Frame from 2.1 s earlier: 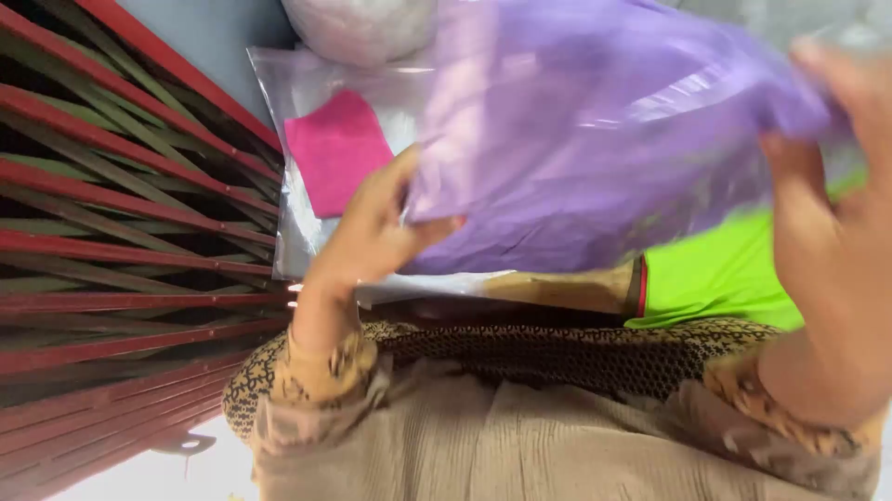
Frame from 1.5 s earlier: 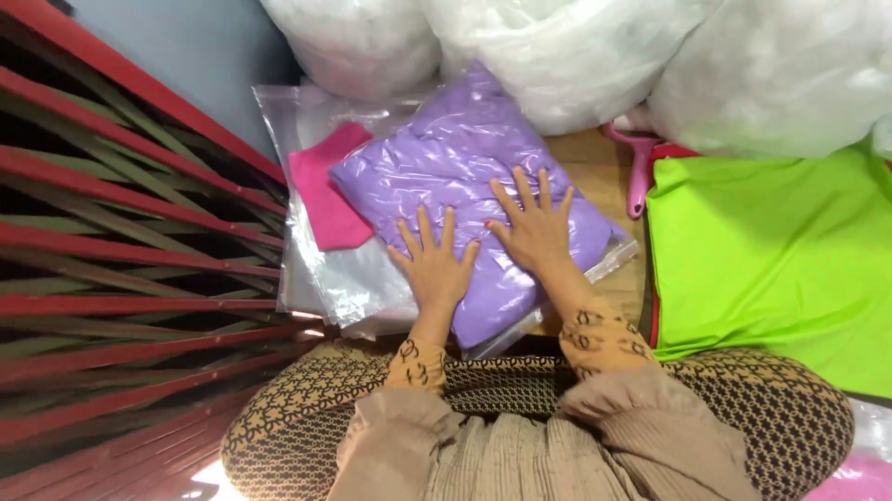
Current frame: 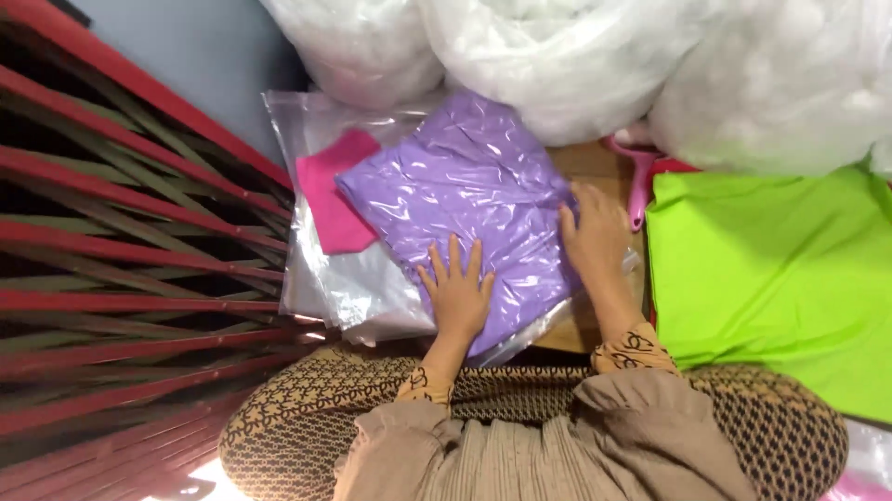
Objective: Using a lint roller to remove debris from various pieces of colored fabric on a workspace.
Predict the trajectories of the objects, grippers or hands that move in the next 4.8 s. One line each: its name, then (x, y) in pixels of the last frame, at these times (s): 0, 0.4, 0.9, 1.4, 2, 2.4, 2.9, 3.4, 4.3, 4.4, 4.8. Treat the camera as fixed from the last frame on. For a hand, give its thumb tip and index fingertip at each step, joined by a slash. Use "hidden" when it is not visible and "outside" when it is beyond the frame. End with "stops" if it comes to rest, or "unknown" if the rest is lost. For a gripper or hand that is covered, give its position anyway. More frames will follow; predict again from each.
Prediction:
purple cushion in clear plastic bag: (474, 220) (515, 268) (510, 274) (509, 280) (518, 270) (566, 291) (541, 274) (534, 251) stops
left hand: (494, 274)/(478, 242) (498, 283)/(485, 248) (493, 235)/(469, 217) (484, 233)/(455, 196) (583, 288)/(536, 230) (519, 300)/(519, 233) (450, 242)/(421, 208) (526, 249)/(507, 227) (572, 205)/(571, 178) (569, 191)/(561, 164) (503, 181)/(486, 159)
right hand: (562, 208)/(571, 185) (589, 263)/(610, 236) (533, 214)/(545, 195) (536, 217)/(543, 187) (577, 273)/(592, 253) (700, 299)/(728, 258) (604, 243)/(662, 201) (545, 242)/(559, 211) (585, 182)/(591, 159) (588, 177)/(596, 152) (545, 203)/(556, 169)

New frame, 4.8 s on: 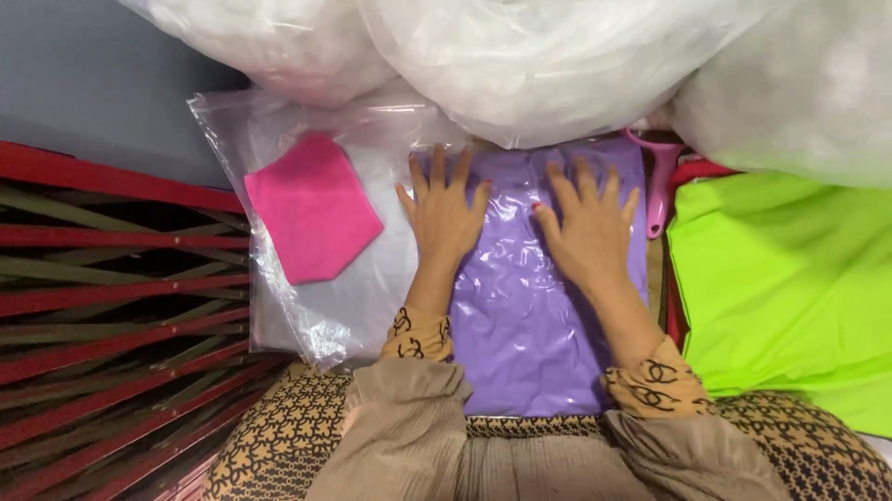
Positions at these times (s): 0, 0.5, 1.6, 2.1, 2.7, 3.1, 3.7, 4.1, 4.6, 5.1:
purple cushion in clear plastic bag: (532, 276) (532, 276) (458, 235) (455, 230) (438, 249) (438, 249) (462, 248) hidden (383, 397) (479, 306)
left hand: (488, 184)/(467, 154) (517, 313)/(496, 270) (456, 291)/(427, 254) (478, 272)/(460, 235) (428, 286)/(401, 252) (428, 289)/(407, 256) (437, 261)/(405, 230) outside/(480, 342) (382, 351)/(358, 283) (382, 264)/(339, 231)
right hand: (538, 209)/(551, 166) (534, 300)/(549, 257) (494, 269)/(501, 229) (488, 279)/(485, 240) (452, 296)/(447, 257) (454, 298)/(436, 263) (533, 227)/(552, 216) outside/(534, 488) (563, 342)/(579, 274) (553, 253)/(619, 204)

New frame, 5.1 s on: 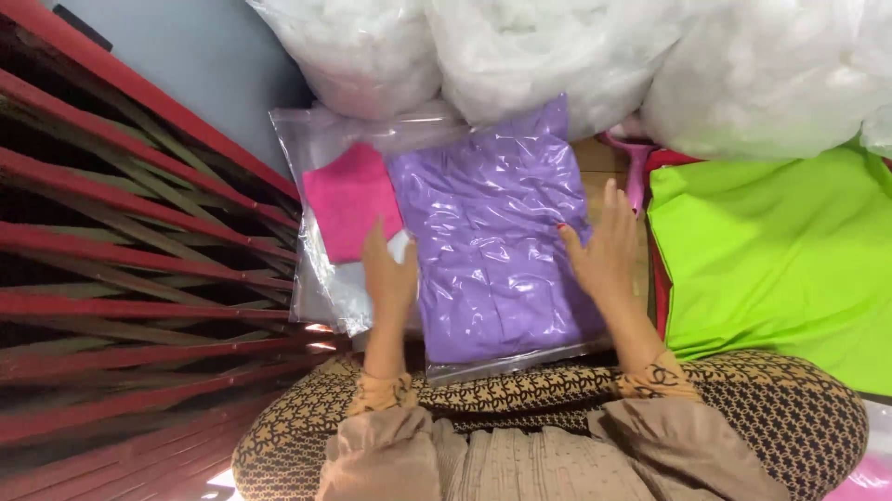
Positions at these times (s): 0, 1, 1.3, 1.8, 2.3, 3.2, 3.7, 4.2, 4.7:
purple cushion in clear plastic bag: (499, 239) (512, 222) (504, 242) (540, 254) (532, 251) (523, 250) (529, 248) (523, 250) (543, 249)
left hand: (413, 244)/(379, 215) (487, 256)/(458, 224) (467, 260)/(431, 231) (459, 269)/(448, 240) (442, 263)/(416, 236) (427, 257)/(414, 235) (511, 260)/(502, 229) (470, 256)/(443, 224) (414, 255)/(400, 256)
right hand: (558, 226)/(609, 181) (507, 255)/(518, 219) (539, 246)/(552, 212) (560, 258)/(578, 225) (549, 256)/(565, 224) (556, 252)/(573, 215) (518, 254)/(523, 220) (556, 250)/(574, 212) (591, 246)/(621, 227)

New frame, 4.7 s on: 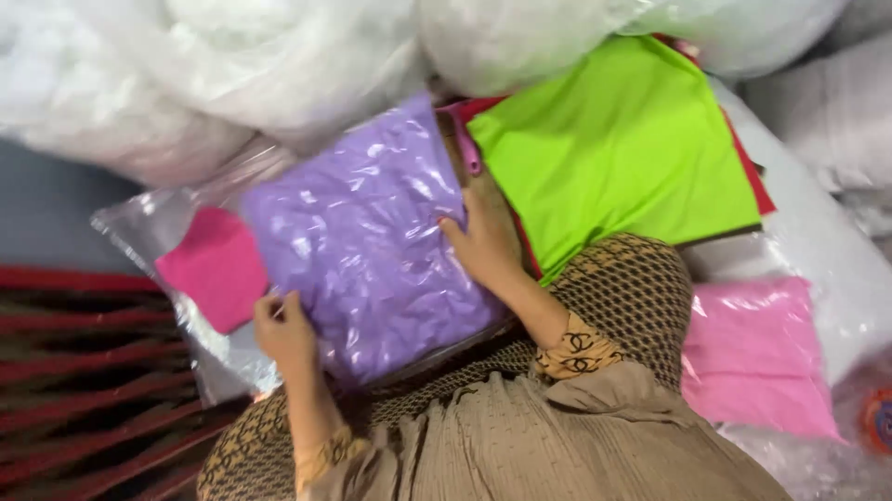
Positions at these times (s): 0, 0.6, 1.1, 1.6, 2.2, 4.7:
purple cushion in clear plastic bag: (374, 244) outside outside (842, 275) (800, 282) outside
pink cushion in clear plastic bag: (750, 356) (750, 356) (750, 356) (750, 356) (750, 356) outside
left hand: (295, 293)/(283, 299) (792, 237)/(824, 138) (888, 276)/outside (794, 194)/(799, 187) (740, 264)/(787, 242) outside/(876, 353)
right hand: (436, 218)/(453, 189) outside outside (884, 306)/(891, 318) (743, 287)/(783, 284) (860, 435)/outside

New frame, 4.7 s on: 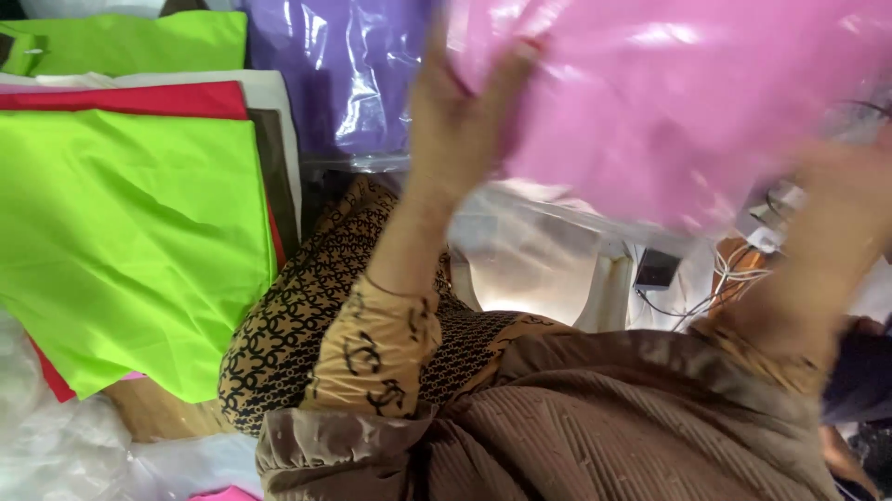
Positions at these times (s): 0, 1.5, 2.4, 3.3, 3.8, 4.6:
pink cushion in clear plastic bag: (669, 90) (529, 137) outside outside stops
left hand: (527, 41)/(532, 94) (453, 182)/(422, 167) outside outside (192, 446)/(169, 430) (259, 427)/(241, 405)
right hand: (682, 110)/(788, 47) (553, 169)/(574, 143) unknown

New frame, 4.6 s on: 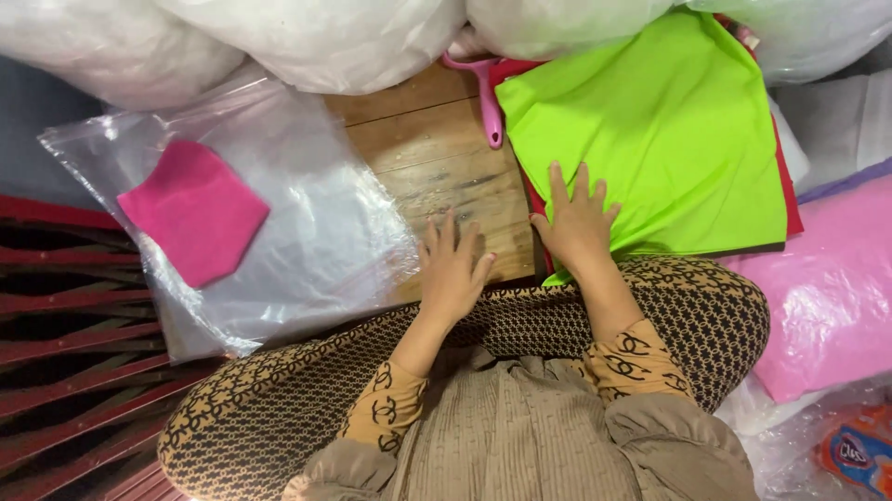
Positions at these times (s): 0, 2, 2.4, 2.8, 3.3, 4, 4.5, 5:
lime green cushion cover: (648, 142) hidden (404, 246) (441, 261) (431, 243) (324, 212) (384, 214) (380, 191)

